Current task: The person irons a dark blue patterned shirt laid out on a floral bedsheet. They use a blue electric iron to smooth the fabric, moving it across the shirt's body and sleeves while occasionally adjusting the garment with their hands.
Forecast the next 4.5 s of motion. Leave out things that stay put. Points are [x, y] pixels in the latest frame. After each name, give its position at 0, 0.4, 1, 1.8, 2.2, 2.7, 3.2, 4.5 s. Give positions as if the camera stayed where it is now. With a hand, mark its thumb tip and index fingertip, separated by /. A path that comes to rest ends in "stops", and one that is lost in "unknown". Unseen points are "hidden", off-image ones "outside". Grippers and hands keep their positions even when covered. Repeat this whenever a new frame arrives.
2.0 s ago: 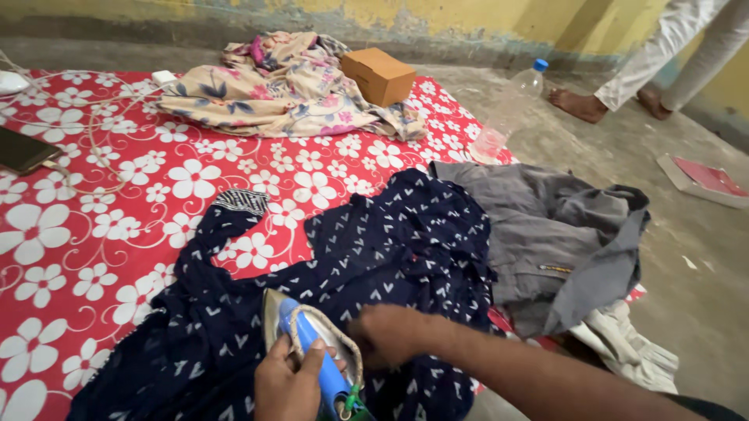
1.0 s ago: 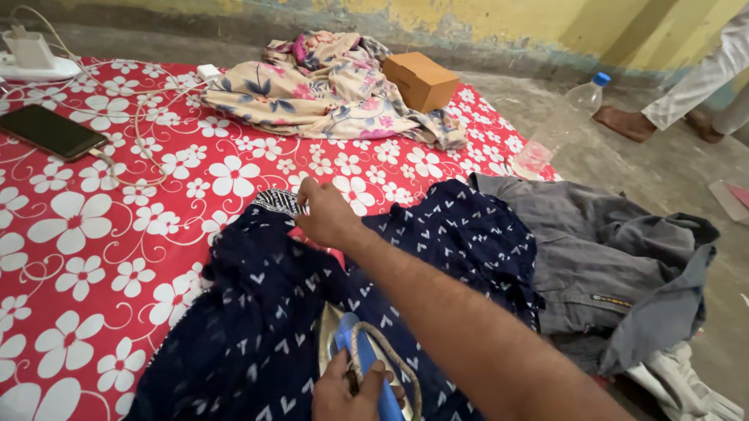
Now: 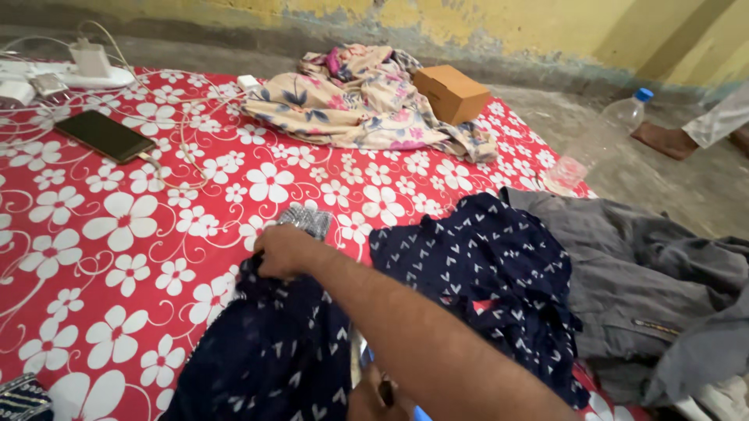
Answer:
blue electric iron with cord: [377, 380] [379, 370] [373, 367] [378, 383] [377, 419] [420, 398] [413, 316] [372, 340]
dark blue patterned shirt: [351, 310] [355, 308] [363, 299] [358, 375] stops
left hand: [411, 369]/[393, 348] [404, 373]/[387, 349] [393, 370]/[376, 347] [341, 345]/[342, 348] [336, 348]/[344, 351] [338, 347]/[339, 339] [335, 351]/[331, 336] [313, 366]/[303, 320]
right hand: [257, 270]/[253, 250] [331, 221]/[319, 181] [386, 253]/[378, 221] [395, 365]/[394, 356] [367, 395]/[368, 363] [412, 364]/[419, 322] [410, 289]/[412, 250] [361, 301]/[369, 266]

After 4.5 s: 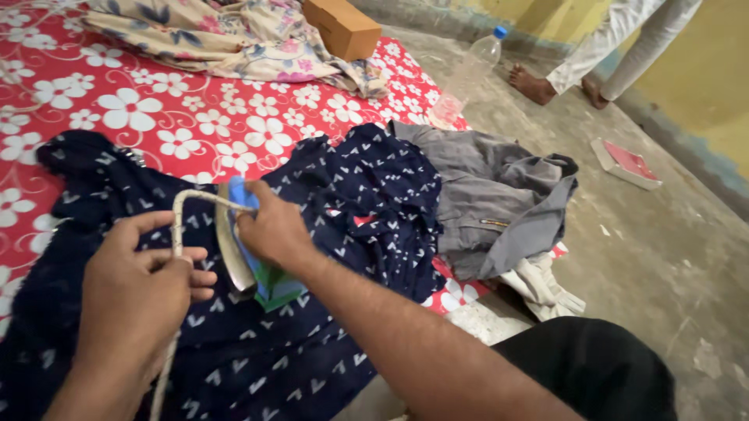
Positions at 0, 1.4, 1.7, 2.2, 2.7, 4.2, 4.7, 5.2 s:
blue electric iron with cord: [255, 246] [199, 274] [257, 245] [270, 261] [280, 240] [232, 256] [222, 253] [225, 257]
left hand: [181, 254]/[171, 219] [135, 249]/[146, 224] [155, 251]/[170, 223] [168, 247]/[184, 225] [175, 249]/[190, 222] [167, 256]/[168, 232] [167, 255]/[173, 242] [168, 281]/[177, 248]
right hand: [240, 210]/[248, 181] [179, 245]/[186, 206] [246, 215]/[251, 184] [261, 237]/[260, 200] [269, 214]/[276, 184] [211, 228]/[222, 198] [202, 221]/[217, 189] [210, 234]/[219, 187]

